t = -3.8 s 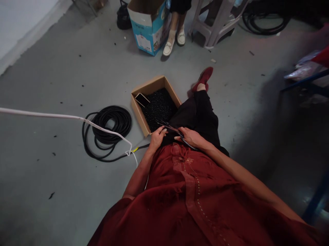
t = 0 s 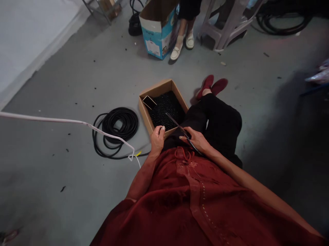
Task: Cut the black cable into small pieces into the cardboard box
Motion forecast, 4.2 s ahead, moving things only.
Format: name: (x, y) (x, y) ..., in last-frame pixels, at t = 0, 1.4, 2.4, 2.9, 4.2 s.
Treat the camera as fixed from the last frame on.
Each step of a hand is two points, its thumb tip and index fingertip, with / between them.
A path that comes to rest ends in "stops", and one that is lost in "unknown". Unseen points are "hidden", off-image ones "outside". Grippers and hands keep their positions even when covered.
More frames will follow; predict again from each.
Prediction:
large dark scissors: (183, 131) (189, 117) (183, 134) stops
left hand: (163, 128)/(165, 129) (179, 138)/(177, 130) (168, 131)/(168, 126) (169, 133)/(169, 127) (170, 134)/(171, 129)
right hand: (181, 137)/(181, 132) (181, 124)/(184, 120) (180, 142)/(182, 135) (179, 143)/(180, 135) (179, 140)/(184, 138)

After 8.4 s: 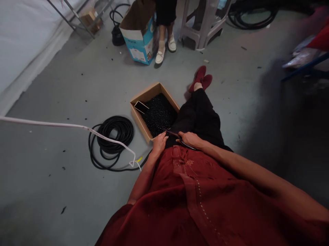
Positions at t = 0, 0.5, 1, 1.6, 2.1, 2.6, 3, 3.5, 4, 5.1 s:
large dark scissors: (178, 137) (180, 136) (183, 135) (181, 136) (181, 135) (180, 135) (180, 137) (180, 137) (180, 137) (178, 119)
right hand: (176, 140)/(180, 138) (177, 138)/(182, 137) (180, 140)/(182, 136) (179, 143)/(181, 136) (179, 144)/(181, 136) (177, 145)/(181, 136) (178, 142)/(181, 138) (178, 141)/(182, 139) (178, 141)/(183, 139) (174, 127)/(174, 121)

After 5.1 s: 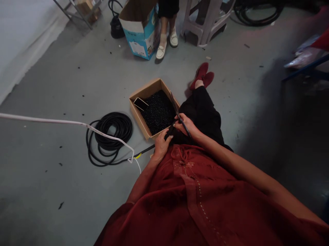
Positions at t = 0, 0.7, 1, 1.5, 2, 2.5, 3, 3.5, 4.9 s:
large dark scissors: (179, 118) (184, 134) (183, 134) stops
left hand: (172, 136)/(170, 128) (165, 132)/(165, 126) (166, 133)/(166, 127) (167, 134)/(167, 127) (167, 134)/(167, 128) (167, 133)/(168, 129) (166, 133)/(167, 129) (163, 132)/(163, 126) (165, 133)/(165, 128)
right hand: (174, 125)/(175, 119) (182, 141)/(183, 134) (180, 141)/(182, 133) (177, 141)/(179, 133) (177, 138)/(181, 136) (177, 138)/(182, 137) (176, 138)/(181, 136) (180, 136)/(184, 136) (178, 142)/(181, 133)

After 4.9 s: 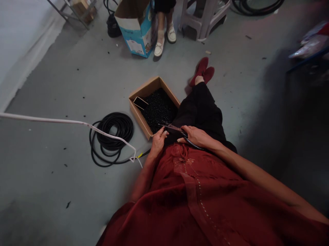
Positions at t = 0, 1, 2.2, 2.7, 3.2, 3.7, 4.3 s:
large dark scissors: (181, 131) (180, 131) (180, 133) (180, 133) (182, 126) (180, 117) (194, 111)
left hand: (166, 131)/(165, 126) (167, 133)/(167, 127) (167, 133)/(168, 129) (165, 132)/(168, 130) (166, 131)/(165, 124) (174, 134)/(175, 124) (177, 136)/(177, 128)
right hand: (178, 140)/(181, 131) (177, 142)/(181, 132) (179, 137)/(182, 135) (179, 138)/(182, 135) (180, 131)/(182, 130) (175, 126)/(176, 120) (185, 118)/(187, 113)

